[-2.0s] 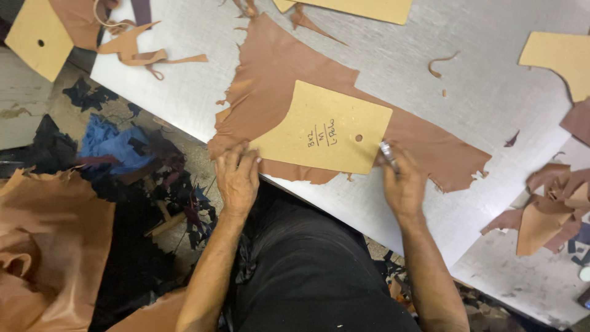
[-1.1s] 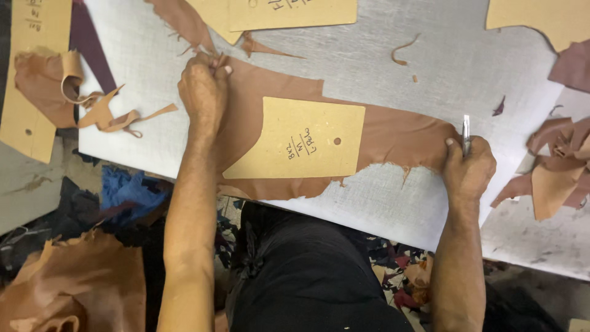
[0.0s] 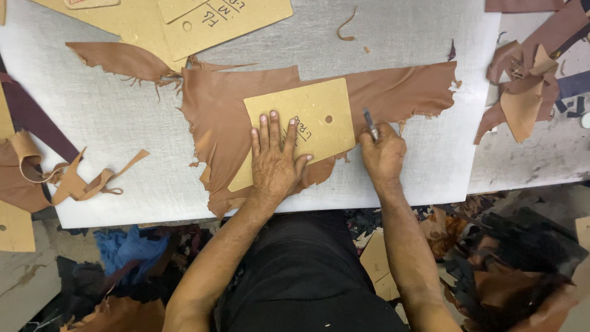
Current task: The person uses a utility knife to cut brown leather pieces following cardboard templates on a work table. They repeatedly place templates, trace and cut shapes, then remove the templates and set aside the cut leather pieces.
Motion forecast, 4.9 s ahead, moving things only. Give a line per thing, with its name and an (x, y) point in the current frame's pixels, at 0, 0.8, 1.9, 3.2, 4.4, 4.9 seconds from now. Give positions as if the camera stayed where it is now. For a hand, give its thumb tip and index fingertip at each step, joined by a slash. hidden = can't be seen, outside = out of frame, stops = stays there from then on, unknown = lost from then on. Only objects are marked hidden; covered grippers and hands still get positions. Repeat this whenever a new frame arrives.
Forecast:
metal utility knife: (371, 124) (374, 123) (349, 153) (252, 89) (370, 173) (255, 180)
curved cardboard template marked Bx2: (300, 124) (302, 124) (308, 115) (295, 124) (299, 125) (311, 115)
left hand: (312, 158)/(293, 122) (315, 154)/(308, 122) (318, 146)/(309, 113) (332, 138)/(293, 105) (335, 140)/(319, 95) (265, 149)/(269, 143)
right hand: (367, 129)/(371, 133) (366, 131)/(371, 132) (347, 147)/(347, 131) (278, 100)/(259, 82) (371, 182)/(370, 167) (285, 186)/(265, 176)

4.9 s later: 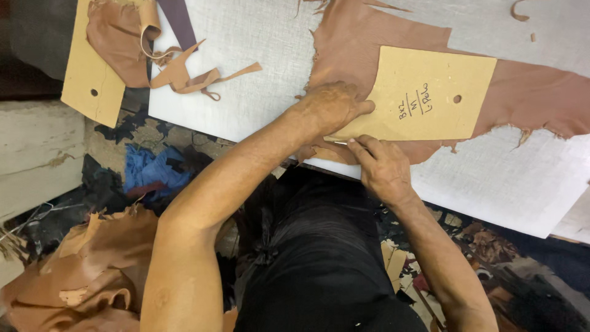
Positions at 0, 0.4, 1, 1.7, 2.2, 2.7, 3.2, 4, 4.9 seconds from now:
metal utility knife: (339, 141) (337, 142) (458, 118) (329, 85) (351, 114) outside (461, 84) hidden (380, 111)
curved cardboard template marked Bx2: (424, 95) (424, 95) (417, 93) (426, 93) (421, 80) (422, 96) (409, 91) (578, 104) outside
curved brown leather panel: hidden hidden hidden hidden hidden hidden hidden (425, 95) (401, 131)
left hand: (359, 114)/(362, 110) (349, 116)/(378, 106) (352, 143)/(356, 111) (416, 151)/(381, 114) (411, 153)/(377, 121) (410, 154)/(380, 125) (372, 124)/(361, 104) (391, 108)/(381, 97) (365, 51)/(367, 47)
right hand: (367, 158)/(352, 141) (359, 160)/(344, 138) (476, 123)/(461, 116) (344, 102)/(324, 107) (385, 118)/(354, 105) (418, 12)/(386, 17) (463, 89)/(469, 50) (541, 155)/(544, 153) (391, 105)/(391, 99)

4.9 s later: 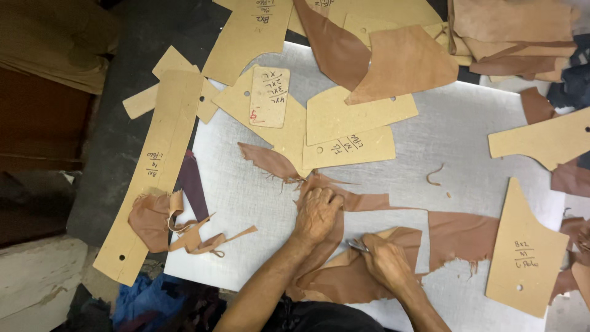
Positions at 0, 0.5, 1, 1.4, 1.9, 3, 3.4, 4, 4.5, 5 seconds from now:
metal utility knife: (358, 246) (371, 230) (416, 299) (394, 291) (504, 264) (494, 288) (495, 284) outside outside (498, 200)
curved cardboard template marked Bx2: (525, 254) (525, 254) (525, 254) (525, 254) (528, 251) (482, 251) (501, 248) outside outside hidden
large ragged brown leather piece: (323, 217) (317, 197) (317, 197) (317, 197) (317, 197) (317, 197) (319, 218) (300, 200) (327, 210) (315, 210)
curved brown leather panel: (378, 263) (364, 220) (383, 224) (383, 224) (382, 223) hidden hidden hidden hidden hidden
curved tan suede panel: (406, 63) (407, 68) (376, 150) (351, 216) (339, 209) (505, 45) hidden hidden hidden hidden
left hand: (337, 204)/(337, 201) (370, 91)/(357, 87) unknown
right hand: (365, 241)/(364, 236) (383, 231)/(378, 216) (408, 293)/(410, 288) (392, 283)/(391, 270) (495, 266)/(507, 253) (482, 291)/(504, 282) (485, 287)/(527, 284) outside outside (475, 208)/(493, 214)

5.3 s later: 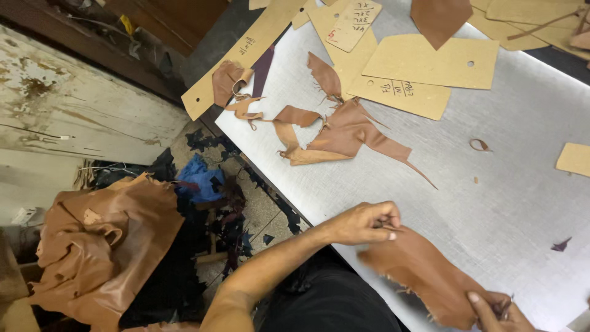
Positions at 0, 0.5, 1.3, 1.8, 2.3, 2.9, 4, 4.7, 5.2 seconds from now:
metal utility knife: (506, 307) (466, 230) (529, 281) (523, 288) (521, 287) (511, 275) (455, 305) (427, 283) (439, 285)
rectangular brown leather offcut: (429, 275) (422, 226) (418, 228) (412, 237) stops
wide cardboard template marked F/S: (401, 94) (401, 94) (401, 94) (401, 94) (412, 105) (409, 108) (408, 229) (418, 232) (420, 230)
left hand: (396, 234)/(397, 223) (394, 223)/(402, 198) (385, 233)/(406, 208) (367, 68)/(349, 43) (380, 125)/(388, 100) (376, 114)/(388, 84) (389, 271)/(387, 257) (348, 213)/(367, 203) (371, 216)/(376, 194)
right hand: (472, 286)/(475, 291) (463, 223)/(470, 234) (521, 279)/(519, 289) (520, 277)/(520, 294) (521, 275)/(520, 290) (513, 270)/(514, 280) (449, 291)/(458, 282) (428, 285)/(437, 268) (436, 276)/(448, 270)

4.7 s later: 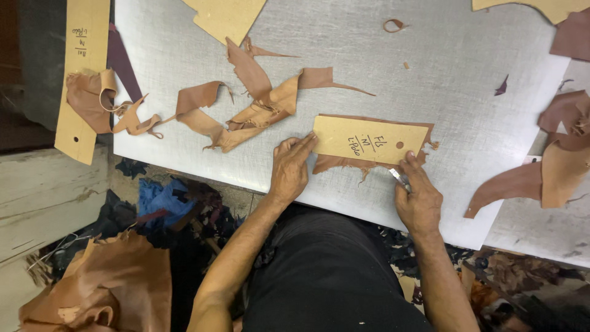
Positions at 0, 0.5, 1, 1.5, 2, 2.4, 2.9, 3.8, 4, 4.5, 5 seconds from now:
metal utility knife: (400, 179) (410, 174) (412, 162) (412, 173) (395, 181) (380, 193) (382, 185) (423, 132) (450, 149) (414, 176) (340, 156)
rectangular brown leather offcut: (364, 164) (364, 164) (364, 164) (364, 164) (364, 138) (365, 124) stops
wide cardboard template marked F/S: (371, 140) (372, 138) (319, 24) stops
narrow cardboard template marked F/S: outside outside outside outside (329, 70) (369, 144) (366, 139) (368, 147) (367, 147) (368, 149) (386, 154)
long cardboard strip template: (83, 51) (83, 51) (83, 51) (66, 32) (79, 41) stops
left hand: (301, 159)/(313, 139) (323, 149)/(317, 125) outside outside (267, 92)/(270, 73) (328, 149)/(330, 126) (361, 183)/(357, 146) (383, 198)/(382, 159) (386, 179)/(397, 147) (379, 163)/(415, 142) (384, 137)/(396, 144)
right hand: (401, 179)/(402, 161) (405, 168)/(412, 156) (415, 148)/(421, 139) (416, 155)/(420, 148) (396, 175)/(398, 164) (386, 188)/(391, 173) (386, 185)/(396, 162) (440, 147)/(427, 130) (460, 164)/(458, 148) (408, 184)/(416, 172) (337, 168)/(345, 156)

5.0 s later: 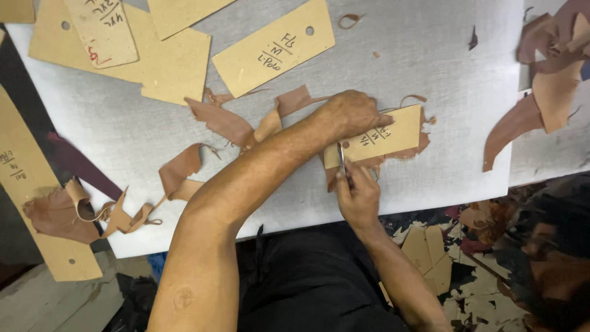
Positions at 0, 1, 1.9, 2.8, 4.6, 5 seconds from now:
metal utility knife: (341, 160) (338, 170) (516, 134) (572, 124) hidden (305, 92)
large ragged brown leather piece: (235, 132) (235, 132) (235, 132) (235, 132) (242, 157) (266, 154)
rectangular brown leather offcut: (387, 157) (387, 157) (465, 109) hidden hidden hidden
narrow cardboard template marked F/S: (378, 136) (381, 132) (350, 152) outside hidden outside
small pointed tan leather piece: (556, 95) (556, 95) (556, 92) outside hidden outside
left hand: (371, 123)/(384, 124) (347, 140)/(383, 120) (334, 149)/(336, 125) (438, 16)/(442, 14) (251, 190)/(247, 176) (244, 189)/(242, 187)
right hand: (343, 172)/(346, 158) (359, 174)/(343, 162) (517, 135)/(539, 117) (542, 127)/(546, 121) (277, 82)/(261, 54) (304, 105)/(307, 104)

